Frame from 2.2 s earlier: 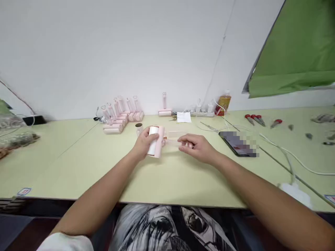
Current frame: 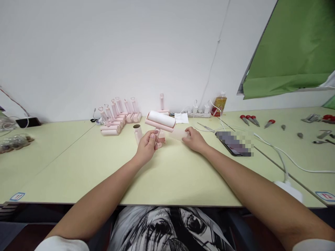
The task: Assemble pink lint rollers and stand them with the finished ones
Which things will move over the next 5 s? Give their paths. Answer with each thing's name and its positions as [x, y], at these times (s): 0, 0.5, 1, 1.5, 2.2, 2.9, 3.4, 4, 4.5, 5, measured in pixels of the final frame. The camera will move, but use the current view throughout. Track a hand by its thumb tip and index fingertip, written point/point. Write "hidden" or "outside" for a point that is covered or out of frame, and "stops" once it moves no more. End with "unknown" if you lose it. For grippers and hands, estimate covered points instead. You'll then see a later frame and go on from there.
pink lint roller with handle: [161, 122] [172, 135] [172, 136] [170, 138] [166, 136] [161, 115] [162, 118] stops
translucent roller cover: [179, 135] [182, 125] [178, 130] [174, 133] [166, 132] [160, 117] [161, 120] stops
white adhesive roll: [138, 132] [138, 132] [138, 132] [138, 132] [138, 132] [138, 132] [138, 132] [138, 132] [137, 131] [123, 123]
round pink end cap: hidden hidden hidden hidden hidden [157, 145] [157, 145] [157, 145] [163, 146] [169, 141]
left hand: [156, 132]/[159, 134] [164, 141]/[167, 145] [164, 142]/[168, 144] [166, 142]/[166, 143] [161, 133]/[162, 140] [183, 159]/[180, 164] [180, 156]/[178, 161] [137, 125]/[139, 125] [136, 133]/[138, 131] [119, 118]/[112, 117]
right hand: [183, 138]/[185, 132] [190, 128]/[193, 130] [186, 132]/[191, 132] [178, 142]/[175, 131] [170, 137]/[167, 136] [160, 110]/[163, 111] [162, 113]/[165, 115] [158, 133]/[160, 137] [165, 152]/[165, 155] [172, 145]/[174, 148]

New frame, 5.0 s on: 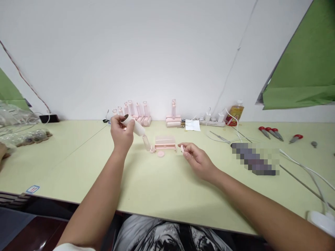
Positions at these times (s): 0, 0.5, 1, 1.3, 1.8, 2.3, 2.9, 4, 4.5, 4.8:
white adhesive roll: [135, 126] [178, 171] [177, 167] [177, 161] [175, 155] [173, 156] [172, 157] [176, 165] [185, 151] [186, 150]
round pink end cap: [182, 149] [185, 151] [184, 148] [184, 146] [180, 149] [178, 143] [175, 146] [182, 154] hidden hidden
round pink end cap: [161, 154] hidden hidden hidden hidden hidden hidden hidden [162, 154] [164, 161]
left hand: [132, 121]/[126, 119] [189, 169]/[186, 158] [189, 163]/[184, 150] [187, 160]/[183, 150] [185, 157]/[179, 145] [179, 149]/[174, 140] [180, 151]/[174, 139] [185, 156]/[182, 152] [161, 158]/[159, 161] [166, 165]/[166, 160]
right hand: [184, 153]/[187, 157] [184, 149]/[180, 144] [184, 148]/[178, 142] [185, 148]/[178, 142] [182, 151]/[177, 147] [182, 156]/[179, 139] [182, 161]/[177, 138] [174, 164]/[174, 144] [187, 146]/[188, 135] [188, 144]/[188, 135]

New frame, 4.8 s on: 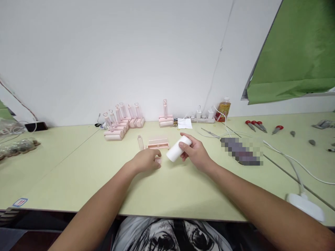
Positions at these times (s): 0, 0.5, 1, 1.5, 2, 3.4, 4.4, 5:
white adhesive roll: [178, 149] [178, 149] [177, 147] [173, 156] [173, 153] [186, 144] [179, 147] [179, 147]
round pink end cap: [158, 160] [159, 164] [154, 145] [158, 151] [159, 148] hidden hidden hidden
pink roller frame: [159, 146] [159, 146] [159, 146] [159, 146] hidden [166, 146] [173, 155] [171, 157]
left hand: [160, 165]/[160, 160] [161, 166]/[156, 164] [159, 142]/[154, 145] [158, 146]/[160, 150] [163, 154]/[159, 140] [166, 147]/[164, 147] [177, 146]/[175, 141] [179, 146]/[180, 145]
right hand: [179, 142]/[180, 134] [179, 143]/[180, 134] [182, 144]/[185, 142] [177, 155]/[182, 153] [176, 152]/[176, 148] [185, 142]/[183, 133] [175, 145]/[182, 136] [177, 144]/[182, 135]

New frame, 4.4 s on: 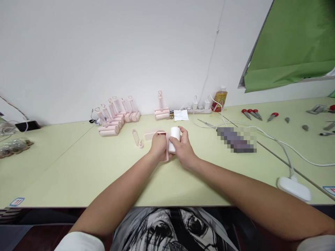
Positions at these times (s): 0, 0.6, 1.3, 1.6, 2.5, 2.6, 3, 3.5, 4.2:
white adhesive roll: [174, 139] [175, 139] [176, 140] [174, 141] [173, 147] [173, 148] [172, 149] stops
pink roller frame: [167, 148] [165, 150] [167, 147] [168, 148] [170, 156] [170, 157] [170, 157] [166, 155] [166, 155]
left hand: [172, 138]/[171, 134] [175, 138]/[175, 137] [171, 142]/[167, 129] [166, 133]/[165, 129] [170, 137]/[168, 143] [170, 139]/[166, 146] [170, 139]/[164, 147] [156, 126]/[167, 135] [159, 127]/[170, 137]
right hand: [170, 137]/[177, 128] [171, 136]/[177, 127] [175, 134]/[178, 129] [172, 136]/[176, 129] [172, 153]/[166, 137] [171, 154]/[165, 140] [171, 153]/[164, 144] [168, 152]/[163, 135] [167, 155]/[162, 134]

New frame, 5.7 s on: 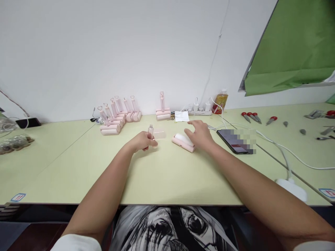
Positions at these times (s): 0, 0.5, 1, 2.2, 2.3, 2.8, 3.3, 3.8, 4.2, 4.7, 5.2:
clear pink roller handle: [151, 133] [155, 133] [161, 133] [158, 134] [159, 134] [160, 136] [160, 135] [159, 135] stops
left hand: [157, 146]/[153, 144] [162, 143]/[157, 144] [174, 142]/[172, 146] [167, 129]/[169, 136] [166, 128]/[170, 136] [160, 127]/[166, 142] [161, 128]/[166, 141] [163, 129]/[164, 141] [163, 131]/[163, 141] [163, 131]/[161, 141] [162, 132]/[158, 141]
right hand: [186, 129]/[187, 123] [205, 121]/[211, 118] [168, 147]/[161, 140] [172, 141]/[175, 148] [172, 141]/[176, 150] [172, 141]/[180, 149] [172, 140]/[180, 148] [173, 142]/[179, 150] [172, 143]/[178, 149] stops

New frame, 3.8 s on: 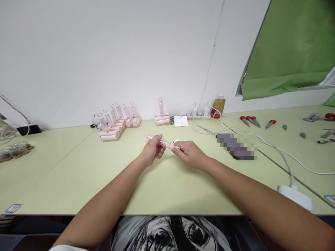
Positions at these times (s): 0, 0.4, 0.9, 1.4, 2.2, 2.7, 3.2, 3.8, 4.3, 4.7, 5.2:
white adhesive roll: [177, 140] [177, 140] [177, 140] [177, 140] [181, 144] [184, 137] [183, 139] [184, 140] [184, 140] [182, 143] [182, 143]
pink roller frame: hidden hidden hidden hidden [180, 148] [180, 140] [180, 143] [180, 142] [180, 143] [178, 147] [178, 146]
clear pink roller handle: [159, 141] [158, 141] [158, 141] [157, 143] [146, 136] [167, 144] [170, 146] [170, 145] [171, 148] stops
left hand: [162, 135]/[163, 147] [161, 136]/[162, 146] [162, 136]/[160, 147] [161, 138]/[157, 146] [153, 135]/[151, 137] [171, 145]/[170, 148] [175, 151]/[174, 148] [172, 144]/[172, 149] [173, 145]/[172, 152] [173, 148]/[171, 153] [174, 148]/[172, 152]
right hand: [172, 148]/[178, 155] [171, 148]/[177, 155] [170, 148]/[175, 154] [170, 149]/[175, 154] [177, 141]/[178, 138] [179, 138]/[180, 134] [178, 139]/[178, 136] [180, 137]/[179, 137] [180, 136]/[178, 136] [176, 142]/[177, 140] [176, 142]/[176, 139]

